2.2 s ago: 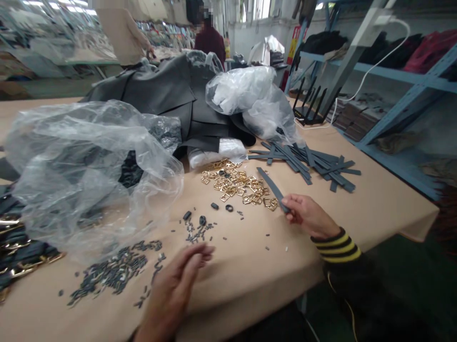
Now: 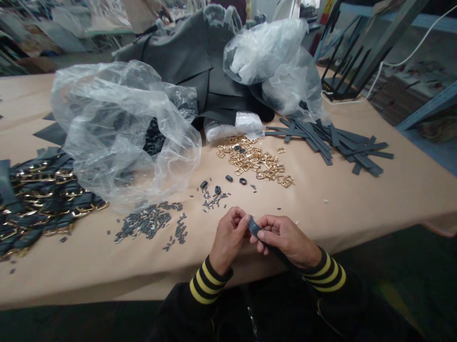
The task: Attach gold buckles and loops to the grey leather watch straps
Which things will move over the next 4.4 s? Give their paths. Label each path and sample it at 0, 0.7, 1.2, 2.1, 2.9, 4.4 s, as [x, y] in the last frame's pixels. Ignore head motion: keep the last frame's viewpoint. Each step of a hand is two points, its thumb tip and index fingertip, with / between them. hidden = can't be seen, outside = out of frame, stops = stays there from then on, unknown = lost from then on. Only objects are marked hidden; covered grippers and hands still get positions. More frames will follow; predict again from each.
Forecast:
grey leather strap: [270, 245] [276, 234] [283, 228] [266, 221] [258, 224] [281, 211]
small grey leather loop: [243, 181] [243, 181] [244, 191] [246, 212] [251, 217] hidden
left hand: [251, 216]/[250, 220] [246, 226]/[254, 225] [245, 182]/[247, 185] [250, 217]/[244, 212] [256, 219]/[256, 221] [263, 197]/[265, 200]
right hand: [255, 234]/[255, 234] [260, 216]/[262, 217] [266, 205]/[266, 210] [260, 220]/[263, 231] [258, 217]/[257, 226] [266, 196]/[267, 198]

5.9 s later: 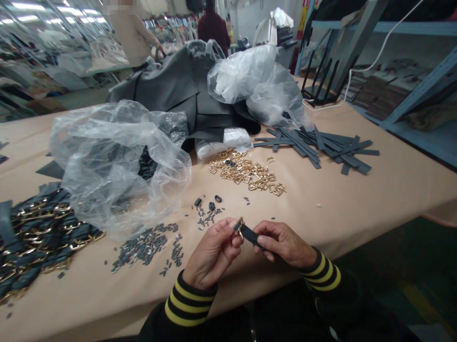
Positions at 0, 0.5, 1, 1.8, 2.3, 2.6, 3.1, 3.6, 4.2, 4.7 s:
grey leather strap: [257, 239] [250, 230] [251, 230] [250, 235] [252, 239] [257, 254] [249, 244] [237, 229] [230, 222] [244, 214]
small grey leather loop: [218, 199] [218, 199] [218, 199] [218, 199] [218, 199] [218, 199] [218, 199] [218, 199] [221, 201] [234, 227]
gold buckle: [239, 226] [251, 238] [250, 234] [255, 239] [251, 243] [248, 244] [231, 239] [213, 235] [209, 234] [219, 236]
left hand: [240, 226]/[238, 228] [253, 230]/[251, 227] [247, 230]/[249, 231] [250, 234]/[247, 237] [245, 243]/[253, 241] [252, 253]/[251, 244] [240, 241]/[233, 246] [227, 230]/[227, 237] [221, 226]/[221, 232] [231, 231]/[232, 236]
right hand: [257, 240]/[252, 241] [255, 236]/[252, 235] [254, 234]/[254, 235] [254, 240]/[257, 235] [254, 240]/[260, 237] [251, 251]/[252, 248] [251, 252]/[253, 253] [226, 215]/[227, 218] [224, 205]/[226, 207] [241, 228]/[241, 232]

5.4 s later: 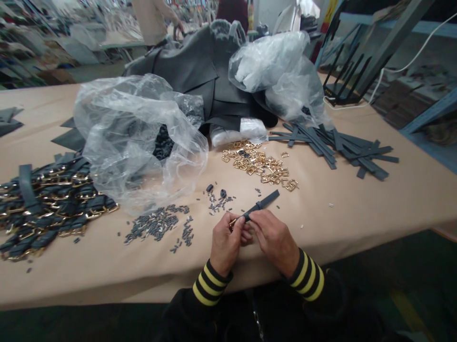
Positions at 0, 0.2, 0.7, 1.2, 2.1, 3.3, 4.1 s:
grey leather strap: [261, 204] [260, 206] [262, 205] [260, 204] [268, 209] [264, 234] [264, 234]
small grey leather loop: [248, 216] [250, 220] [250, 218] [250, 221] [249, 225] [260, 234] [261, 234]
gold buckle: [233, 222] [236, 224] [236, 223] [238, 224] [242, 227] [241, 233] [244, 235]
left hand: [246, 218]/[244, 224] [247, 222]/[247, 226] [247, 222]/[248, 225] [247, 221]/[250, 227] [256, 228]/[257, 227] [256, 232]/[254, 238] [256, 234]/[254, 241]
right hand: [254, 222]/[247, 223] [253, 221]/[253, 222] [252, 222]/[254, 222] [253, 227]/[253, 224] [255, 227]/[248, 228] [266, 236]/[276, 245] [266, 236]/[271, 245]

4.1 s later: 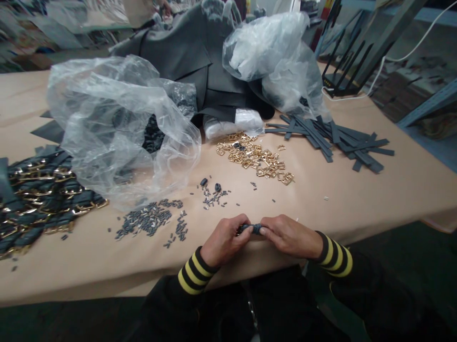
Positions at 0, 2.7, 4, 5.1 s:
grey leather strap: hidden [333, 144] [277, 247] [267, 237]
left hand: [251, 229]/[249, 236] [228, 200]/[231, 195] [243, 208]/[243, 207] [246, 217]/[249, 214]
right hand: [261, 230]/[266, 239] [347, 154]/[342, 159] [254, 222]/[255, 229] [249, 221]/[249, 223]

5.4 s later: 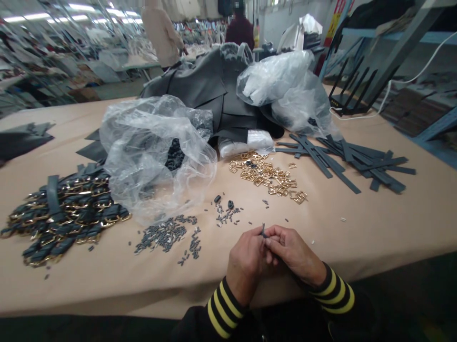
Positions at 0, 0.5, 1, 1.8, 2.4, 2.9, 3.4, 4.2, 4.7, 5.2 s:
grey leather strap: [266, 237] [290, 251] [283, 247] [265, 225] [269, 236] [263, 235] [289, 215] [280, 210] [279, 221] [273, 228]
small grey leather loop: [217, 199] hidden hidden [244, 210] [256, 228] [256, 232] hidden hidden hidden hidden
gold buckle: hidden hidden hidden hidden hidden hidden hidden [255, 200] [262, 225] [263, 236]
left hand: [264, 244]/[271, 244] [230, 206]/[237, 207] [233, 205]/[234, 200] [246, 218]/[244, 219] [249, 227]/[252, 219] [266, 236]/[262, 243] [260, 186]/[261, 191] [258, 200]/[253, 198] [267, 228]/[265, 236] [265, 237]/[266, 237]
right hand: [262, 239]/[263, 242] [270, 226]/[269, 232] [260, 223]/[259, 227] [257, 223]/[259, 234] [262, 234]/[263, 246] [260, 233]/[258, 228] [282, 205]/[281, 212] [268, 209]/[265, 209] [267, 226]/[265, 225] [267, 236]/[269, 235]

